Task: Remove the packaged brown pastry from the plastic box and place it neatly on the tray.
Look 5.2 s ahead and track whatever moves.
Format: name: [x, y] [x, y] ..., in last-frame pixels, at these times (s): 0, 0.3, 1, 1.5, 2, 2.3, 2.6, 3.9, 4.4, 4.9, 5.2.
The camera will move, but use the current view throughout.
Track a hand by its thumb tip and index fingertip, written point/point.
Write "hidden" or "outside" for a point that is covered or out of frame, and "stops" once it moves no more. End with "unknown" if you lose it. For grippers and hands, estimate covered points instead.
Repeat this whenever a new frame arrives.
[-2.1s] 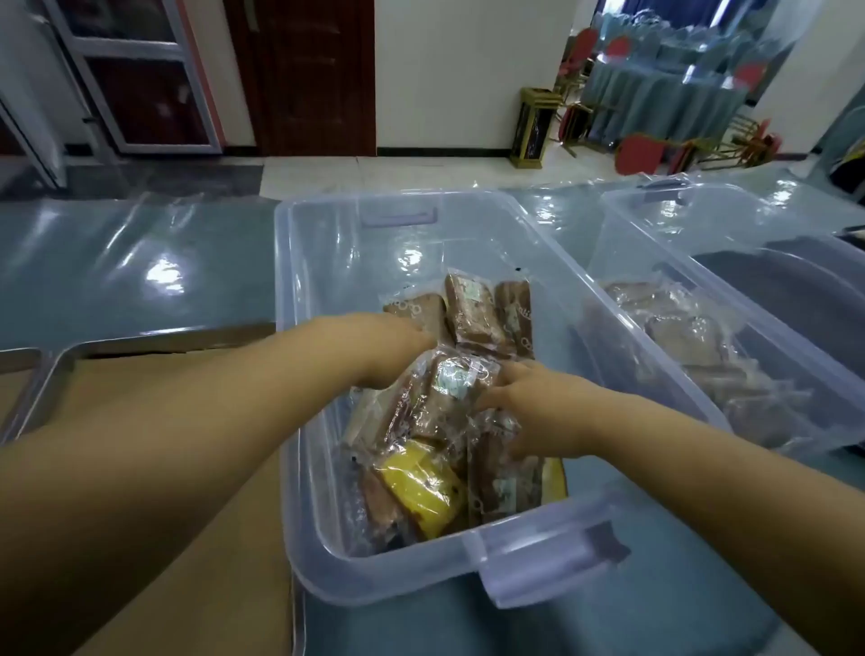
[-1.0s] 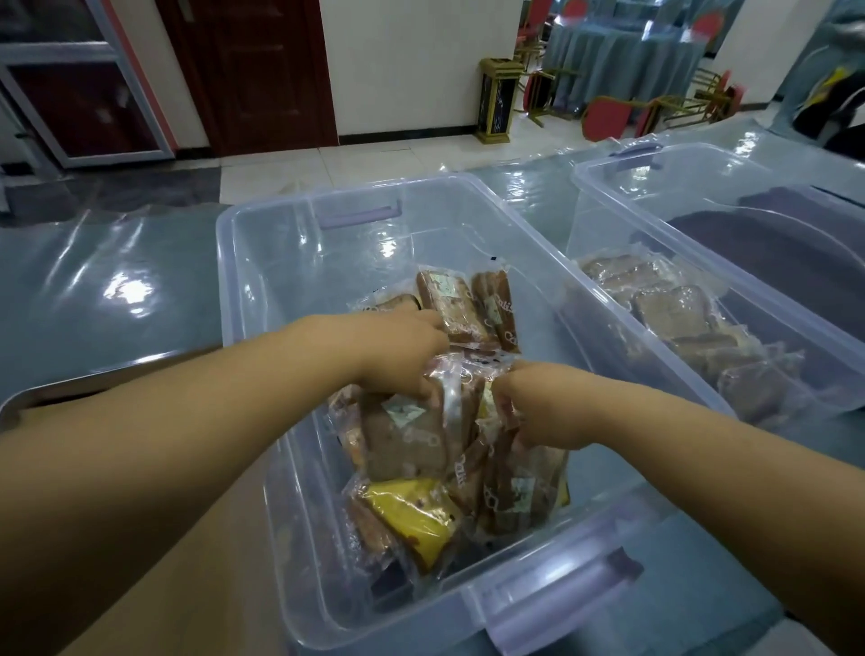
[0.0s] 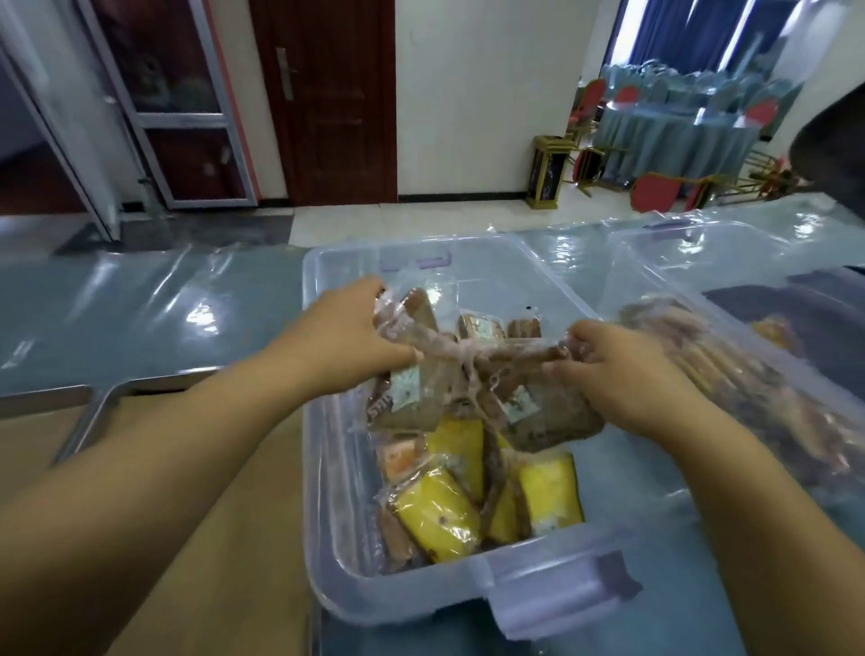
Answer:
packaged brown pastries: [416, 383] [256, 311] outside [182, 378] [222, 415] [231, 390] [233, 385] [232, 393] stops
packaged brown pastries: [538, 399] [456, 324] [121, 446] [252, 385] [259, 415] [270, 387] [281, 386] hidden hidden hidden hidden
packaged brown pastries: [506, 330] [506, 330] [506, 330] [506, 330] [506, 330] [506, 330] [506, 330] [506, 330] [506, 330] [497, 367] [501, 357]
left hand: [425, 354]/[397, 316] [230, 280]/[195, 259] outside [201, 398]/[178, 392] [221, 465]/[222, 425] [241, 427]/[239, 396] [245, 426]/[245, 388] [373, 383]/[363, 377] [430, 358]/[417, 326] [430, 373]/[414, 348] [429, 347]/[417, 317]
right hand: [545, 359]/[567, 362] [474, 272]/[498, 295] [135, 404]/[148, 418] [248, 388]/[265, 392] [253, 445]/[262, 417] [262, 405]/[281, 377] [280, 410]/[302, 382] [470, 398]/[472, 362] [511, 322]/[498, 309] [487, 338]/[465, 305] [481, 329]/[484, 310]

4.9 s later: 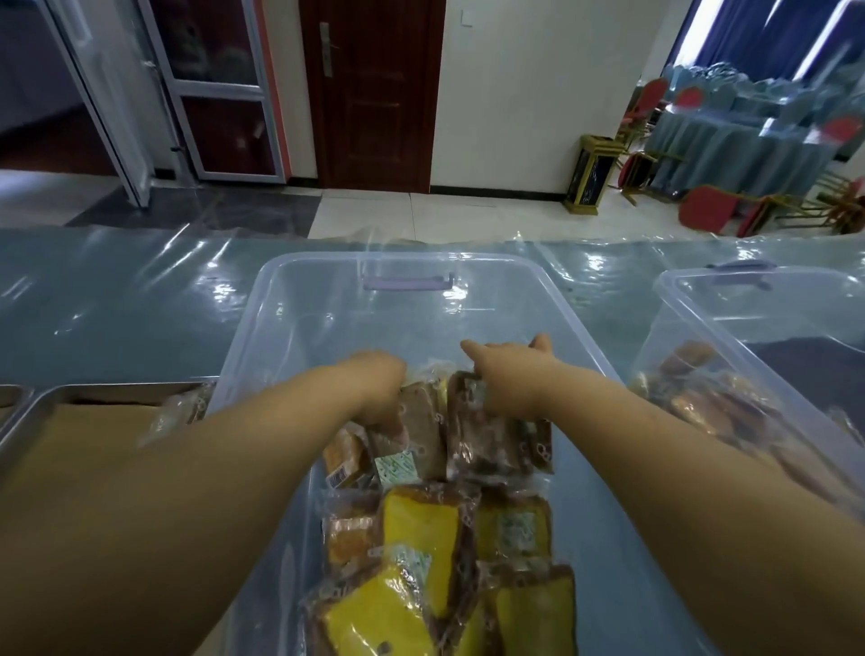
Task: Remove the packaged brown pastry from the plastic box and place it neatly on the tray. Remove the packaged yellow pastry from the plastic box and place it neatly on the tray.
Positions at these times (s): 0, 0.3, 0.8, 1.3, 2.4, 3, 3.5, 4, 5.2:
packaged brown pastries: [407, 433] [399, 417] [413, 406] [457, 402] [406, 350] outside outside [98, 410] [57, 419]
packaged brown pastries: [495, 433] [499, 428] [524, 445] [540, 450] [528, 348] [37, 368] [90, 505] [153, 411] [108, 421]
left hand: [404, 436]/[389, 397] [404, 406]/[395, 361] [419, 370]/[409, 354] [473, 365]/[453, 354] [403, 344]/[367, 293] outside outside [24, 413]/[2, 391] outside
right hand: [485, 396]/[464, 347] [476, 390]/[483, 364] [532, 388]/[527, 383] [526, 381]/[520, 371] [516, 339]/[558, 316] outside outside/[37, 430] [73, 400]/[94, 404] [19, 459]/[65, 428]

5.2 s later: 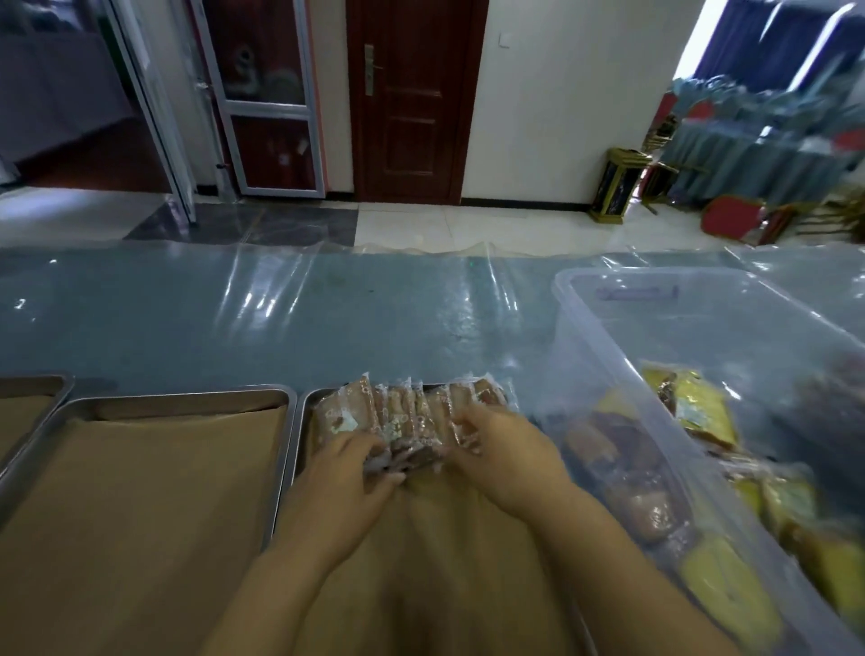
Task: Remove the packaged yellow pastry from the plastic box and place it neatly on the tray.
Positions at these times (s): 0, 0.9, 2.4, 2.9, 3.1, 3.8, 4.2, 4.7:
packaged yellow pastries: [704, 568] [704, 568] [692, 547] [720, 415] [731, 367] outside [136, 566] [222, 425]
packaged yellow pastries: [827, 568] [827, 568] outside outside outside outside [229, 506] [246, 419]
left hand: [402, 471]/[392, 442] outside [745, 530]/[706, 484] [816, 437]/[813, 409] outside outside [31, 553]/[11, 572] [183, 424]/[168, 427]
right hand: [439, 442]/[449, 417] outside/[855, 452] [859, 573]/[836, 541] outside outside outside [217, 477]/[249, 474] [227, 423]/[255, 419]

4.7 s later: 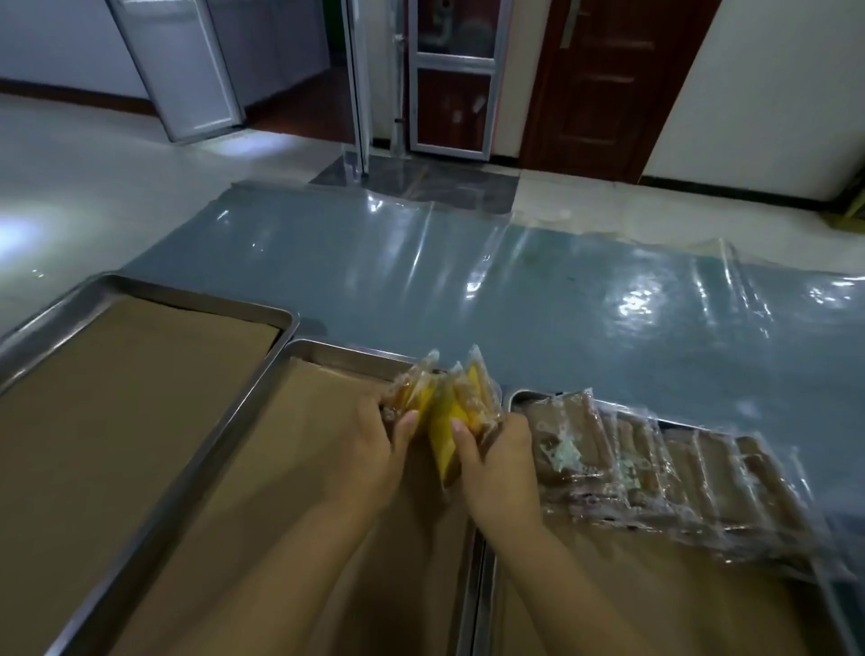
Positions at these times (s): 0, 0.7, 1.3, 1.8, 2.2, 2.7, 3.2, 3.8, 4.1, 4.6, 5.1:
packaged yellow pastries: [416, 399] [432, 403] [391, 408] stops
packaged yellow pastries: [462, 413] [485, 419] stops
left hand: [414, 409]/[391, 402] [423, 462]/[426, 410] [414, 499]/[413, 443] outside unknown
right hand: [454, 418]/[483, 422] [458, 466]/[497, 427] [525, 507]/[552, 464] outside unknown

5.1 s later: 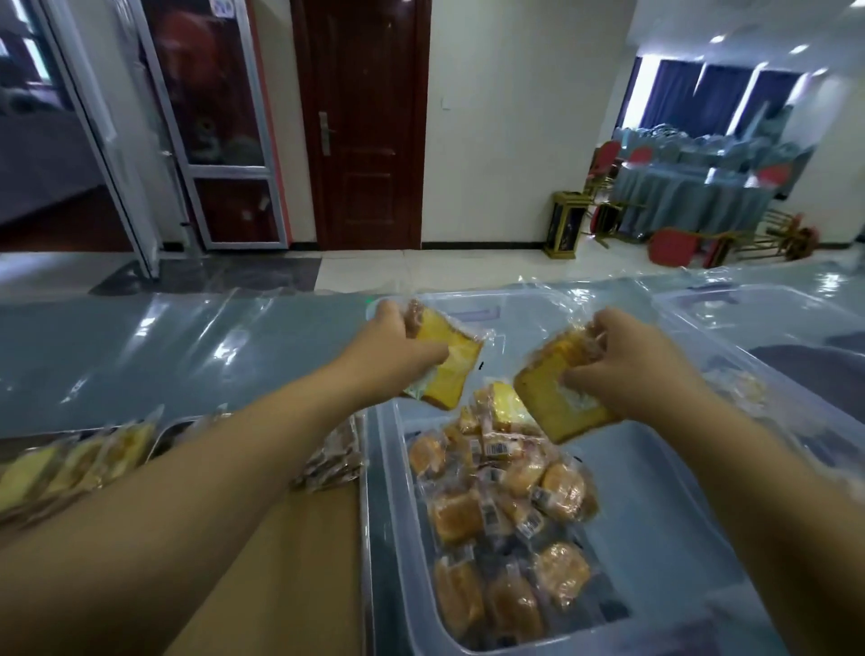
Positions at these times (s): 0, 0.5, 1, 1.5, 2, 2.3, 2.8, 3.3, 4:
packaged yellow pastries: [442, 357] [493, 423] [496, 433] [487, 413] [275, 315] [22, 458] outside outside outside
packaged yellow pastries: [568, 388] [616, 462] [608, 458] [600, 429] [370, 313] outside outside outside outside
left hand: [443, 346]/[421, 323] [507, 403]/[507, 383] [506, 403]/[507, 385] [499, 384]/[490, 368] [208, 302]/[168, 292] outside outside outside outside
right hand: [560, 371]/[582, 340] [593, 441]/[594, 403] [590, 438]/[595, 409] [590, 402]/[597, 381] [396, 314]/[421, 276] [52, 411]/[74, 379] outside outside outside/[6, 460]

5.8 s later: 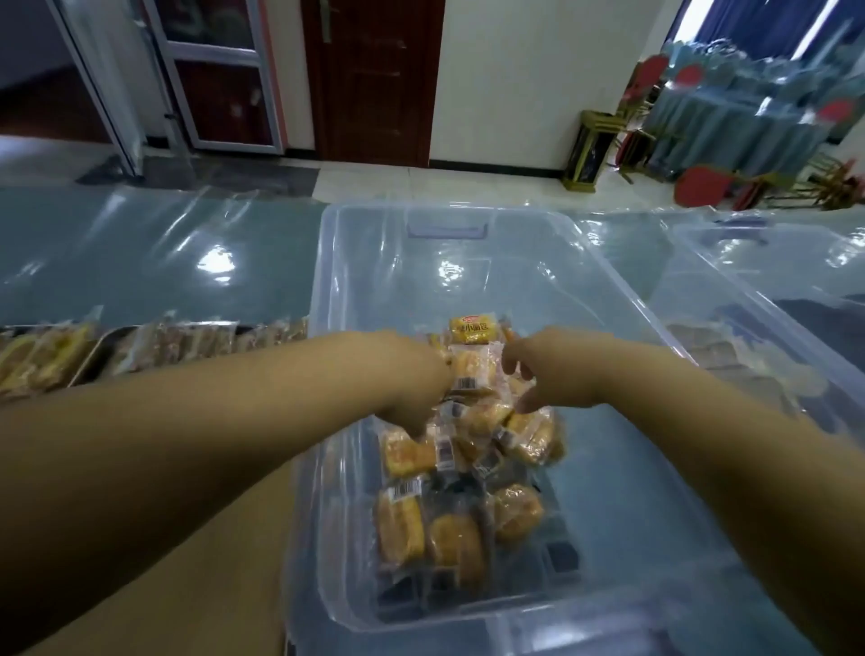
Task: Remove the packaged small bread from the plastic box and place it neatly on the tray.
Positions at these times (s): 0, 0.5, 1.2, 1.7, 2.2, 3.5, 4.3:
packaged small breads: [416, 450] [417, 425] [419, 396] [420, 400] [409, 402] outside outside
packaged small breads: [531, 433] [531, 418] [531, 395] [487, 384] [480, 384] outside outside

